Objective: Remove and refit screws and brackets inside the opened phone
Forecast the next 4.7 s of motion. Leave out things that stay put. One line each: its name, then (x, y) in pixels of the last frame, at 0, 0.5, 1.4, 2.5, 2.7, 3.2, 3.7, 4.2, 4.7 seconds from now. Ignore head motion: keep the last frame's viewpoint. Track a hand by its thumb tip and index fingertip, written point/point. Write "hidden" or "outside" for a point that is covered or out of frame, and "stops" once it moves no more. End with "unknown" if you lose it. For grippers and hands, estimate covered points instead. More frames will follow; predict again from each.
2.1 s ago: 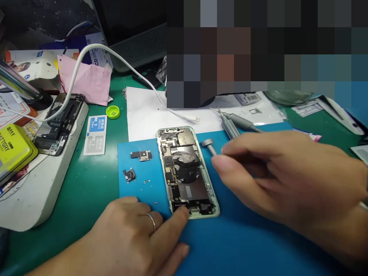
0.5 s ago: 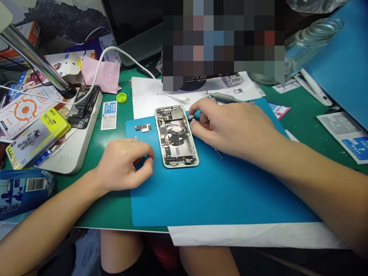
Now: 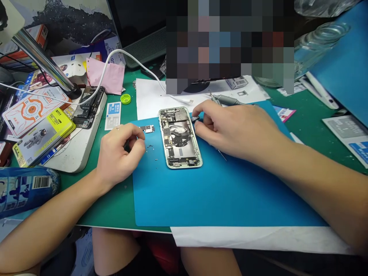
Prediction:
dark gray precision screwdriver: (216, 100) hidden hidden (268, 80) (283, 68) (295, 78) (265, 74) (254, 127) (247, 124)
left hand: (139, 140)/(143, 144) (147, 153)/(155, 152) (153, 149)/(157, 149) (156, 155)/(162, 156) (157, 155)/(162, 157) (156, 155)/(162, 156) (171, 174)/(170, 172) (186, 228)/(193, 186) (190, 211)/(198, 182)
right hand: (199, 123)/(195, 114) (201, 123)/(196, 115) (209, 108)/(200, 106) (299, 46)/(257, 79) (310, 33)/(268, 74) (327, 33)/(280, 91) (245, 89)/(264, 62) (233, 138)/(267, 106) (210, 136)/(235, 83)

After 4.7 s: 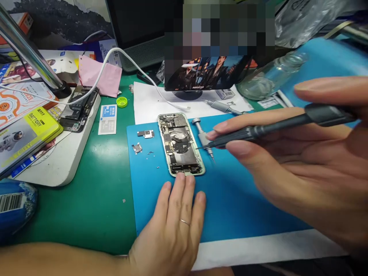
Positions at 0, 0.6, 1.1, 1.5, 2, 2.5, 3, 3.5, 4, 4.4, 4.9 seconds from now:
dark gray precision screwdriver: (267, 129) (188, 149) (188, 152) (197, 145) (196, 146) (195, 149) (197, 149) (198, 147) (201, 147) (206, 145) (214, 144)
left hand: (196, 226)/(202, 192) (193, 230)/(198, 191) (211, 260)/(210, 203) (157, 172)/(154, 169) (156, 172)/(152, 165) (155, 166)/(152, 164) (153, 164)/(147, 171) (150, 163)/(141, 172) (147, 163)/(141, 171) (147, 164)/(141, 171) (166, 170)/(163, 161)
right hand: (222, 141)/(280, 77) (176, 159)/(182, 135) (177, 161)/(183, 137) (181, 156)/(193, 132) (182, 156)/(198, 132) (181, 160)/(197, 135) (181, 159)/(198, 135) (182, 159)/(199, 134) (183, 159)/(201, 132) (187, 156)/(209, 128) (189, 156)/(217, 125)

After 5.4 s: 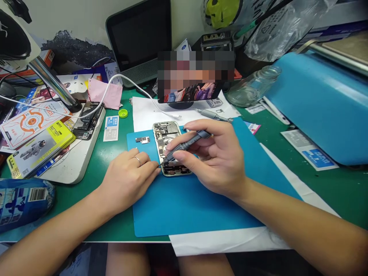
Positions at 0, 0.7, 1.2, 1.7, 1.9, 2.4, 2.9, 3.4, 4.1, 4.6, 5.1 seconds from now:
dark gray precision screwdriver: (185, 146) (184, 147) (187, 145) (190, 142) (197, 138) (197, 139) (190, 153) (183, 148) (185, 146) (184, 148) (183, 150)
left hand: (160, 169)/(156, 167) (160, 169)/(156, 170) (159, 170)/(156, 166) (160, 171)/(156, 167) (167, 180)/(164, 173) (177, 196)/(173, 174) stops
right hand: (173, 155)/(184, 131) (172, 158)/(183, 134) (173, 155)/(186, 130) (179, 151)/(192, 122) (187, 147)/(207, 108) (187, 149)/(201, 111) (182, 165)/(174, 146) (181, 159)/(187, 126) (179, 158)/(184, 121) unknown

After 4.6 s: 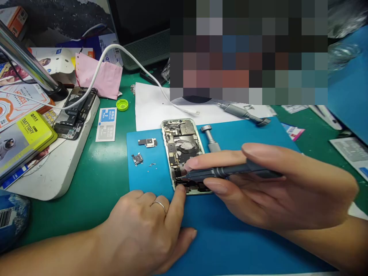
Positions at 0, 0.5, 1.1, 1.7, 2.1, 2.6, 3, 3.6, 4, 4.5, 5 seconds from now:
dark gray precision screwdriver: (221, 172) (217, 174) (212, 177) (208, 179) (205, 180) (206, 179) (204, 183) (201, 183) (201, 186) (200, 186) (200, 182)
left hand: (194, 230)/(183, 192) (194, 230)/(183, 192) (193, 226)/(181, 196) (196, 229)/(184, 191) (194, 228)/(182, 192) (193, 227)/(181, 193) (192, 227)/(183, 194) (192, 225)/(183, 192) (191, 223)/(183, 191) (192, 226)/(182, 197) (192, 227)/(181, 200)

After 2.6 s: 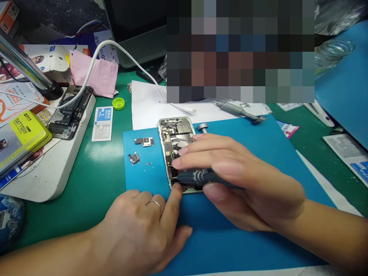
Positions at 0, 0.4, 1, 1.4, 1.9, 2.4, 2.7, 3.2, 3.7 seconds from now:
dark gray precision screwdriver: (201, 178) (198, 182) (195, 181) (193, 183) (193, 183) (196, 180) (197, 179) stops
right hand: (212, 187)/(195, 165) (207, 186)/(182, 185) (203, 190)/(183, 187) (205, 189)/(189, 192) (202, 189)/(188, 194) (195, 186)/(184, 189) (199, 183)/(183, 184) unknown

